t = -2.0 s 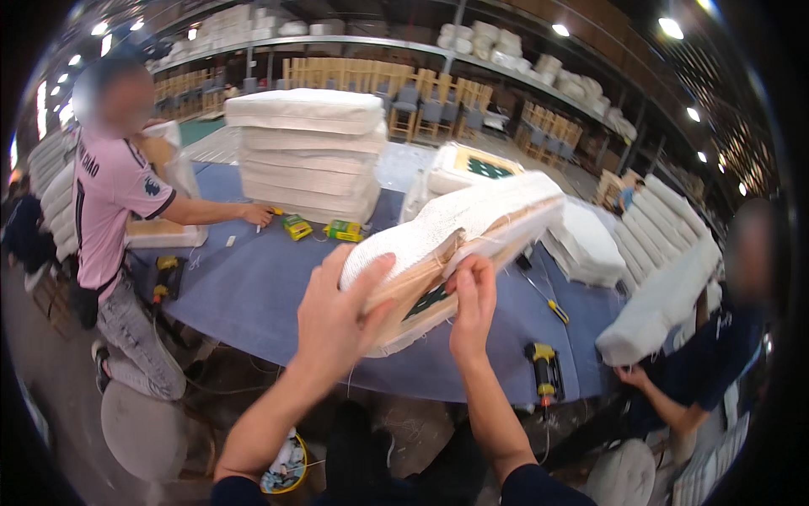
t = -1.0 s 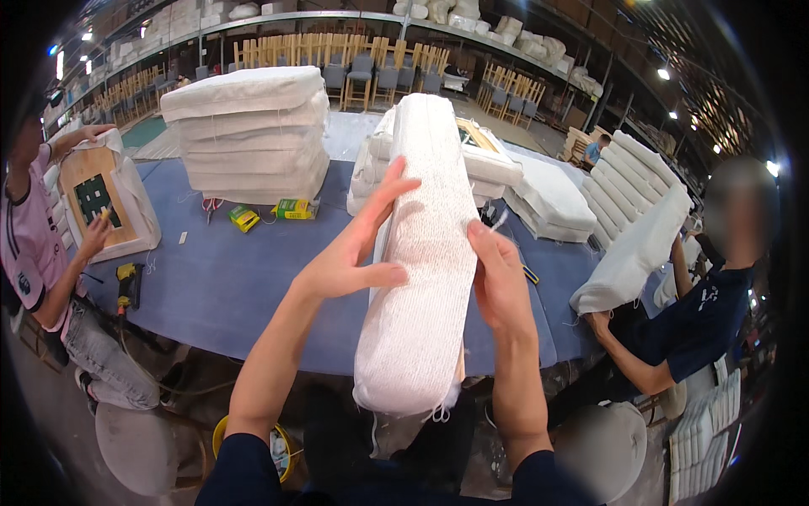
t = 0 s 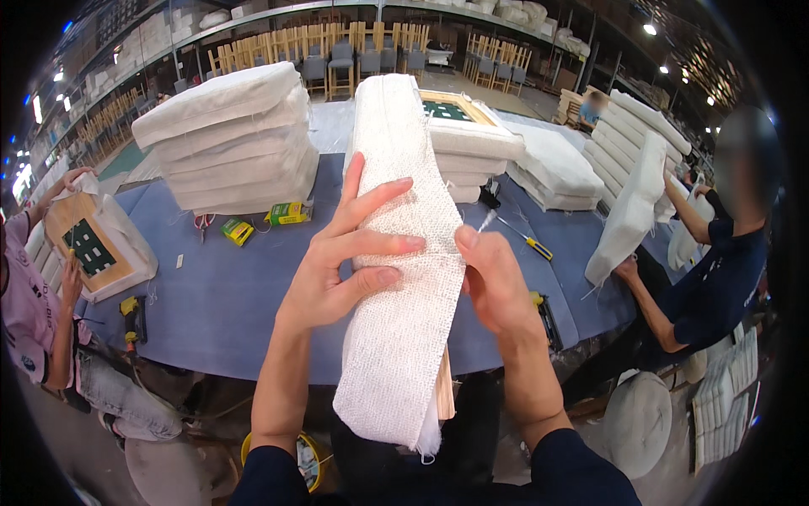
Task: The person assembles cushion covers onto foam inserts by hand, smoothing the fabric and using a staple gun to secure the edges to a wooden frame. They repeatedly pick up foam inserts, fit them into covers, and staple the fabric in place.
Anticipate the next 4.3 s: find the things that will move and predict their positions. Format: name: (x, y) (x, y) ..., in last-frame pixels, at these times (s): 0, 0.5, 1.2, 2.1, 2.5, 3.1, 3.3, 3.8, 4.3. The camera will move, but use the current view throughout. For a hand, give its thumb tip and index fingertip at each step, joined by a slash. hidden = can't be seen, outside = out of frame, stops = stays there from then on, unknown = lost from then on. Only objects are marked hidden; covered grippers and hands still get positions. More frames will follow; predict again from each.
white fabric-covered seat cushion with wooden frame: (399, 259) (430, 266) (399, 236) (366, 213) (369, 217) (370, 223) (374, 222) (380, 225) (386, 220)
yellow and black pneumatic staple gun: (544, 316) (544, 316) (544, 316) (544, 316) (544, 316) (544, 316) (537, 320) (493, 320) (355, 338)
left hand: (394, 278)/(412, 251) (397, 388)/(410, 339) (291, 286)/(301, 225) (299, 225)/(313, 190) (308, 225)/(322, 176) (335, 213)/(339, 161) (342, 214)/(331, 156) (335, 228)/(343, 181) (324, 252)/(336, 203)
right hand: (451, 245)/(424, 262) (475, 228)/(448, 224) (343, 269)/(336, 292) (312, 230)/(318, 231) (314, 224)/(319, 222) (459, 292)/(475, 267) (523, 325)/(543, 300) (480, 312)/(489, 290) (320, 341)/(321, 316)

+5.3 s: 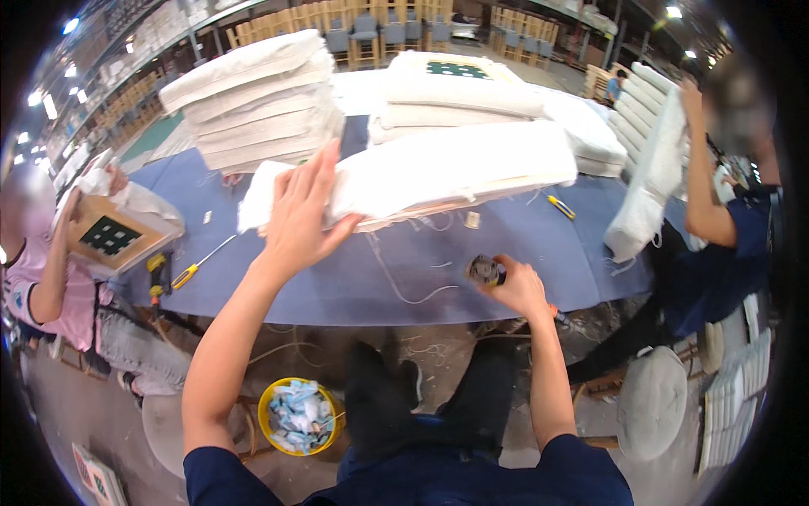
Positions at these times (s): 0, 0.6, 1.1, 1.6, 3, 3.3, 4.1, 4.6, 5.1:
white fabric-covered seat cushion with wooden frame: (417, 177) (400, 282) (401, 284) (405, 281) (397, 276) (389, 276) (359, 286) (380, 308) (371, 304)
yellow and black pneumatic staple gun: (496, 276) (557, 259) stops
left hand: (353, 213)/(343, 148) (352, 364)/(351, 308) (463, 385)/(490, 349) (449, 372)/(459, 368) (381, 356)/(378, 310) (374, 363)/(372, 327) (272, 380)/(288, 368) (299, 290)/(294, 263) (382, 247)/(376, 221)
right hand: (484, 280)/(496, 258) (491, 374)/(479, 377) (480, 349)/(462, 345) (468, 353)/(449, 345) (456, 370)/(458, 380) (461, 347)/(461, 356) (457, 247)/(468, 245) (481, 333)/(462, 340) (461, 331)/(447, 332)

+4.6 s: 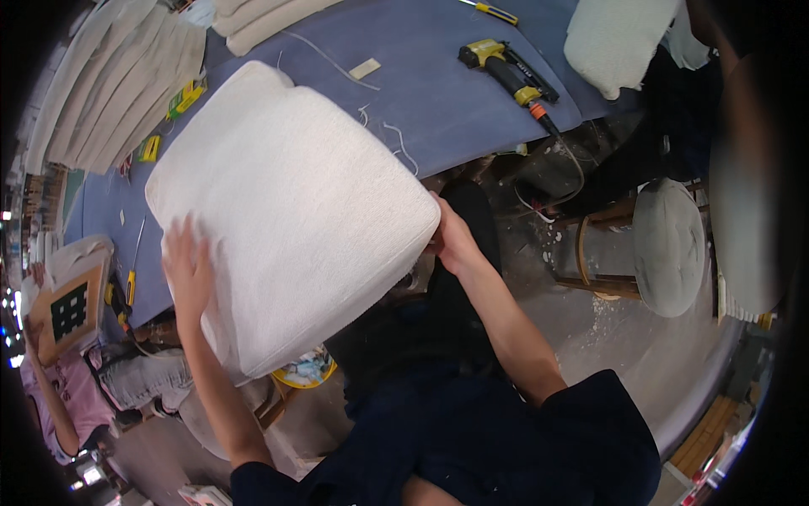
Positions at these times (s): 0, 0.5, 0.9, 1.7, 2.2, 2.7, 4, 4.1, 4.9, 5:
white fabric-covered seat cushion with wooden frame: (291, 215) (285, 211) (260, 234) (265, 250) (262, 245) (253, 246) (266, 235) stops
left hand: (203, 244)/(186, 218) (265, 142)/(247, 117) (220, 312)/(195, 302) (229, 336)/(249, 333) (231, 336)/(253, 343) (228, 339)/(237, 337) (255, 335)/(256, 338) (254, 329)/(256, 330) (247, 330)/(251, 316) (245, 331)/(248, 316)
right hand: (432, 193)/(413, 207) (411, 194)/(395, 201) (481, 146)/(473, 164) (286, 127)/(275, 105) (287, 127)/(275, 105) (284, 132)/(272, 109) (282, 134)/(264, 101) (271, 138)/(252, 103) (281, 129)/(264, 97) (287, 131)/(275, 101)

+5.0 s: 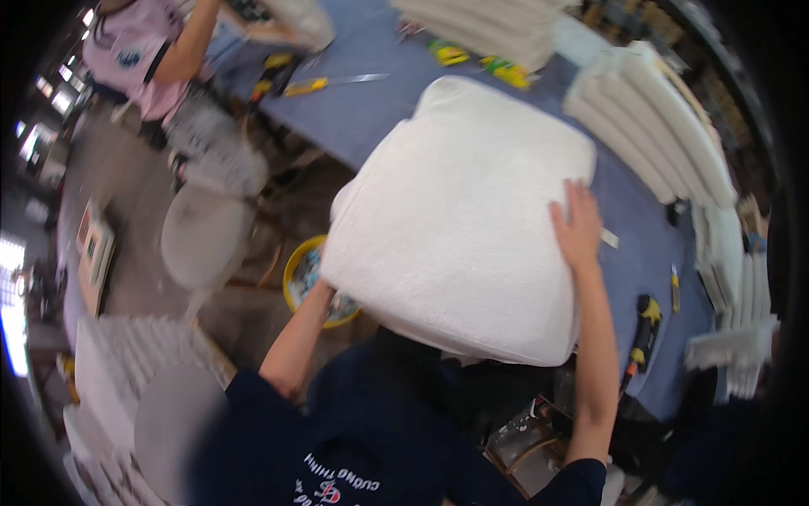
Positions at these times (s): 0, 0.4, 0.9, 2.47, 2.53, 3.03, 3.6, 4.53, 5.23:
white fabric-covered seat cushion with wooden frame: (458, 221) (479, 223) (732, 194) (683, 346) (681, 345) (676, 216) (627, 94) (701, 166) (683, 187)
yellow and black pneumatic staple gun: (643, 331) (643, 331) (643, 331) (643, 331) (643, 331) (643, 331) (636, 324) (576, 390) (631, 316)
left hand: (338, 235)/(350, 229) (352, 233)/(323, 189) unknown
right hand: (554, 210)/(569, 186) (596, 325)/(568, 313) (721, 356)/(715, 299) (586, 424)/(597, 384) (581, 423)/(596, 384) (600, 326)/(599, 297) (624, 327)/(649, 317) (537, 371)/(594, 299) (622, 314)/(642, 305)

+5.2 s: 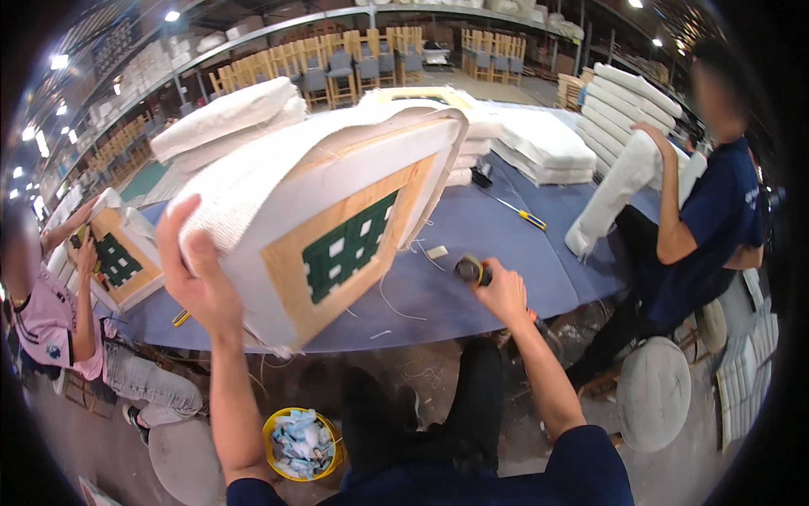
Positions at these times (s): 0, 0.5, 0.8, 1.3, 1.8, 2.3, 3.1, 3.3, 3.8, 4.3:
white fabric-covered seat cushion with wooden frame: (326, 225) (334, 293) (362, 284) (363, 278) (374, 225) (244, 144) (239, 142) (238, 148) (231, 150) (214, 142)
yellow and black pneumatic staple gun: (487, 278) (529, 258) stops
left hand: (198, 242)/(186, 212) (225, 350)/(197, 333) (283, 368)/(254, 331) (428, 362)/(449, 337) (426, 282)/(433, 265) (220, 151)/(231, 146) (266, 185)/(205, 154) (250, 191)/(199, 151) (232, 158)/(195, 141) (207, 152)/(201, 137)
right hand: (475, 286)/(484, 264) (372, 303)/(383, 277) (369, 265)/(369, 250) (453, 359)/(437, 366) (449, 280)/(423, 277) (273, 166)/(266, 171) (252, 154)/(244, 163) (250, 168)/(242, 178) (253, 181)/(245, 186) (317, 202)/(310, 196)

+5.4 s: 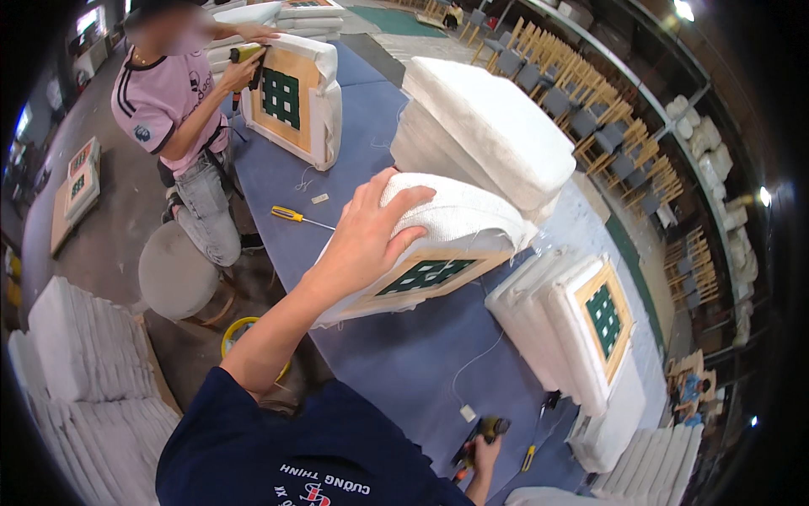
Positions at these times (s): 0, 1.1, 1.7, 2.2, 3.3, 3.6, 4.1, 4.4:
white fabric-covered seat cushion with wooden frame: (423, 247) (457, 267) (476, 337) (393, 336) (399, 417) (399, 417) (404, 404) (401, 408)
yellow and black pneumatic staple gun: (480, 443) (448, 359) (473, 484) (476, 492) stops
left hand: (420, 232)/(430, 193) (405, 266)/(423, 227) (400, 370)/(423, 329) (292, 302)/(294, 284) (369, 476)/(399, 477) (365, 480)/(396, 482) (362, 473)/(388, 483) (364, 472)/(387, 481)
right hand: (482, 443)/(490, 441) (423, 358)/(445, 333) (469, 462)/(471, 468) (471, 383)/(462, 373) (386, 482)/(380, 476) (402, 472)/(390, 462) (387, 469)/(386, 452) (393, 471)/(390, 456)

